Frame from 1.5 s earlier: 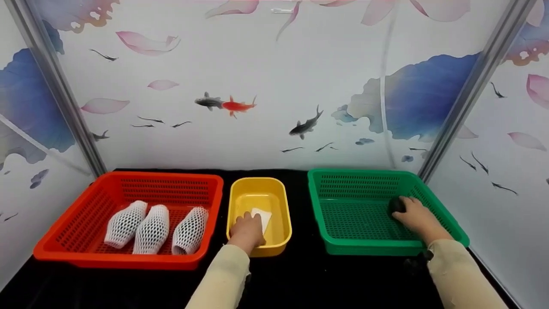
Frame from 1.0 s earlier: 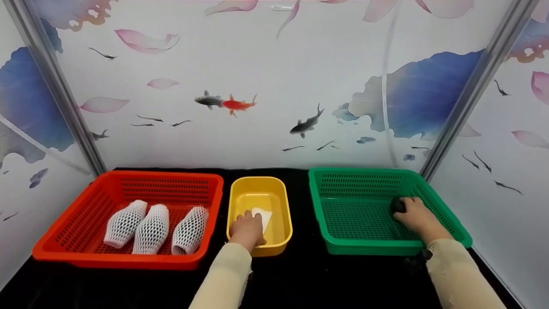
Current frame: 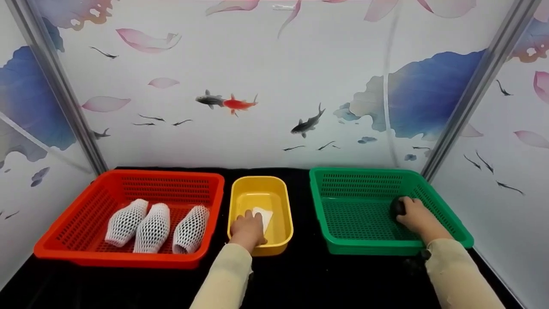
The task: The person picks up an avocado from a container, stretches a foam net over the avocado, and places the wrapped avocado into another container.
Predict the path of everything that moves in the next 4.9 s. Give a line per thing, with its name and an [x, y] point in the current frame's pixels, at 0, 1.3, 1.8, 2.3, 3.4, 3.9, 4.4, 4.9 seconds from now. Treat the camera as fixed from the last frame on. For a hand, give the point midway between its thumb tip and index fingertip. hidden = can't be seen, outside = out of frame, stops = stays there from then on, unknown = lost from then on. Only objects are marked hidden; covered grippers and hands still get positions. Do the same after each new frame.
dark avocado: [398, 208] [394, 213] [393, 204] [381, 196] [366, 192] [352, 196] [337, 207] [328, 217]
white foam net sleeve: [262, 219] [262, 219] [265, 215] [264, 208] [276, 204] [284, 220] [289, 231] [292, 236]
left hand: [267, 231] [266, 230] [264, 219] [262, 212] [285, 208] [295, 222] [299, 235] [305, 240]
right hand: [400, 208] [393, 214] [390, 205] [379, 196] [367, 191] [355, 192] [347, 201] [337, 208]

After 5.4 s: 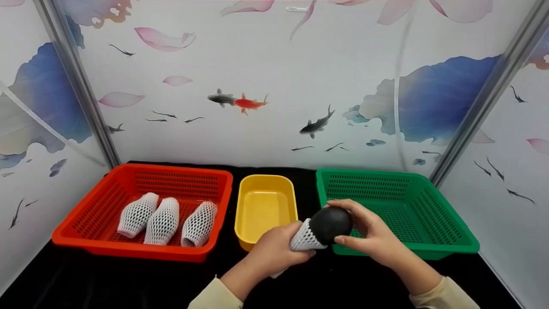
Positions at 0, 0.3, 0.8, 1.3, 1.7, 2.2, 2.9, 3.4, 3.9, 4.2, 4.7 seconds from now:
dark avocado: [329, 225] [324, 230] [315, 229] [311, 221] [307, 220] [305, 222] [305, 224] [305, 226] [312, 221] [312, 220] [307, 222]
white foam net sleeve: [302, 239] [301, 241] [298, 240] [295, 252] [295, 254] [296, 255] [297, 255] [297, 255] [302, 254] [302, 255] [297, 255]
left hand: [317, 243] [316, 244] [316, 241] [318, 238] [318, 237] [320, 231] [323, 228] [322, 227] [314, 222] stops
right hand: [335, 218] [330, 222] [326, 222] [321, 216] [317, 225] [314, 228] [313, 226] [314, 227] [323, 222] stops

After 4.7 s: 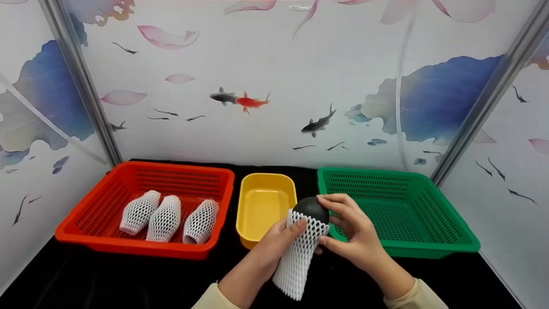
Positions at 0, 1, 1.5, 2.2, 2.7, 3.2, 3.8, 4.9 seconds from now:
dark avocado: [309, 220] [305, 232] [303, 235] [303, 235] [304, 237] [304, 239] [305, 244] [304, 245]
left hand: [317, 218] [316, 220] [313, 215] [304, 205] [307, 208] [306, 209] [306, 211] [302, 206]
right hand: [323, 219] [319, 228] [315, 223] [303, 218] [304, 220] [305, 220] [307, 221] [304, 215]

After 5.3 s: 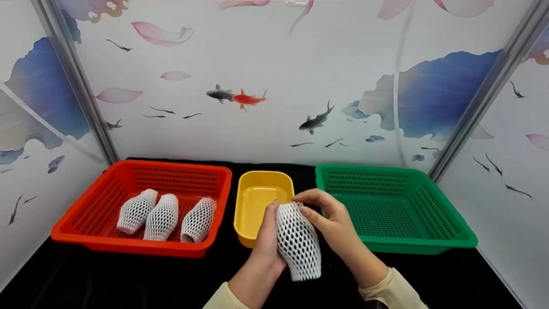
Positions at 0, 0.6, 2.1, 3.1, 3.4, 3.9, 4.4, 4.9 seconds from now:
dark avocado: [297, 238] [289, 228] [227, 201] [174, 201] [177, 204] [175, 204] [175, 204] [171, 203]
white foam net sleeve: [298, 240] [291, 230] [228, 203] [174, 202] [177, 205] [175, 205] [175, 205] [171, 204]
left hand: [290, 200] [280, 198] [230, 190] [180, 198] [182, 201] [182, 203] [181, 201] [178, 200]
right hand: [302, 205] [299, 219] [324, 214] [353, 213] [351, 214] [348, 217] stops

